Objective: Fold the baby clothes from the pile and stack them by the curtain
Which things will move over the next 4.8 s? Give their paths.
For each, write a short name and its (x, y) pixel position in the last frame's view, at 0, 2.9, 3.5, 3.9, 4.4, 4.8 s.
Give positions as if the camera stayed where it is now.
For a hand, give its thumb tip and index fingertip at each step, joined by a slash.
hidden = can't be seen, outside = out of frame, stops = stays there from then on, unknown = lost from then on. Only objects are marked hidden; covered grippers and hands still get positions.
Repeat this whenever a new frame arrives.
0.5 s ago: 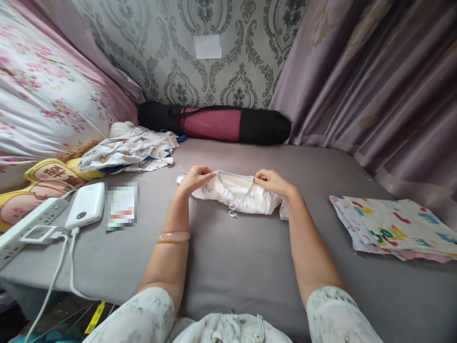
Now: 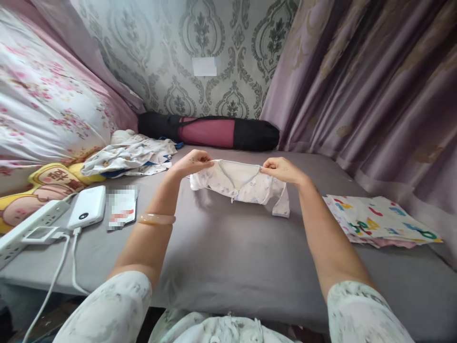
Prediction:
white baby shirt with blue trim: (239, 185) (241, 157) (241, 151) (239, 157) (243, 147) (240, 173)
left hand: (218, 164)/(212, 167) (220, 123)/(216, 126) (225, 121)/(222, 125) (220, 117)/(217, 122) (215, 116)/(215, 117) (204, 118)/(203, 121)
right hand: (259, 170)/(263, 173) (273, 133)/(275, 137) (271, 130)/(269, 135) (268, 123)/(271, 128) (277, 120)/(274, 125) (281, 129)/(279, 138)

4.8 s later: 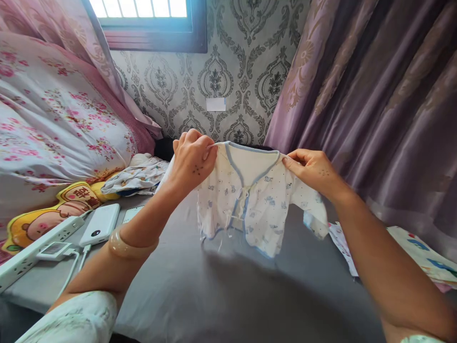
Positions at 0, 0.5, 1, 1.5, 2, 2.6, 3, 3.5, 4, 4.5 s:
white baby shirt with blue trim: (245, 197) (239, 227) (239, 222) (238, 212) (239, 214) (243, 211) (240, 212) stops
left hand: (216, 149)/(214, 151) (222, 192)/(220, 196) (223, 192)/(222, 194) (224, 185)/(222, 187) (227, 186)/(226, 188) (238, 191)/(237, 190) (246, 210)/(247, 205) (243, 211)/(247, 206) stops
right hand: (281, 159)/(281, 166) (260, 197)/(260, 200) (257, 197)/(258, 199) (256, 191)/(257, 193) (251, 189)/(251, 191) (273, 186)/(274, 192) (281, 215)/(277, 211) (297, 211)/(286, 203) (291, 209)/(290, 209) (294, 200)/(293, 196)

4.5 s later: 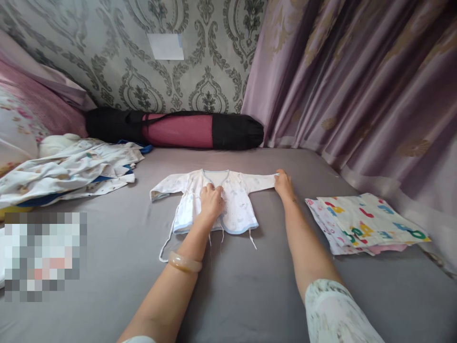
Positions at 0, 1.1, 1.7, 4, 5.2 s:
left hand: (219, 198)/(222, 191) (199, 184)/(203, 180) (159, 191)/(156, 182) unknown
right hand: (277, 177)/(276, 172) (238, 174)/(240, 170) (218, 179)/(226, 171) (187, 183)/(193, 173) (187, 183)/(194, 174)

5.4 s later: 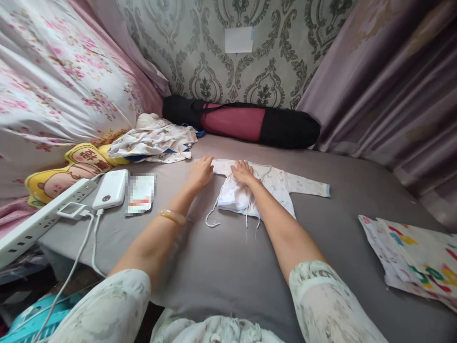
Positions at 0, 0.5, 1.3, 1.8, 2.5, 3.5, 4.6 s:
left hand: (211, 167)/(215, 160) (246, 206)/(248, 202) (238, 205)/(244, 203) (255, 206)/(255, 209) (258, 202)/(252, 206) (256, 202)/(255, 196) (247, 205)/(251, 203)
right hand: (232, 166)/(238, 161) (257, 197)/(258, 201) (259, 200)/(261, 201) (261, 189)/(262, 189) (267, 179)/(261, 178) (262, 177)/(260, 178) (291, 202)/(290, 208)

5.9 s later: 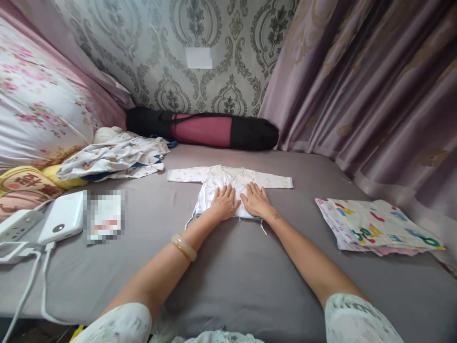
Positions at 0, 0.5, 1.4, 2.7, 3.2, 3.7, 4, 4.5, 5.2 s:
left hand: (239, 201)/(235, 190) (239, 201)/(236, 191) (241, 200)/(233, 190) (200, 210)/(193, 207) (199, 216)/(192, 216) (196, 218)/(188, 215) (180, 212)/(179, 213) (206, 177)/(207, 174) (171, 172)/(166, 175)
right hand: (243, 194)/(247, 186) (246, 168)/(245, 169) (236, 174)/(242, 169) (217, 190)/(219, 181) (206, 204)/(204, 192) unknown

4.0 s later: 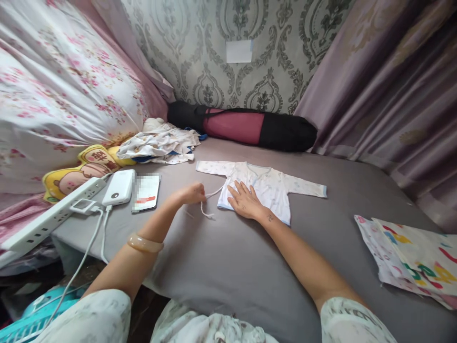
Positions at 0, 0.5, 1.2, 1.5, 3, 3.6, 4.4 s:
left hand: (204, 200)/(203, 201) (232, 171)/(233, 169) (199, 163)/(195, 164) (203, 163)/(199, 162) (242, 152)/(245, 159) (233, 169)/(237, 164) (245, 174)/(246, 168)
right hand: (228, 198)/(228, 186) (252, 175)/(254, 164) (236, 168)/(234, 167) (230, 169)/(232, 167) (254, 170)/(253, 161) (259, 172)/(263, 171) (246, 176)/(248, 169)

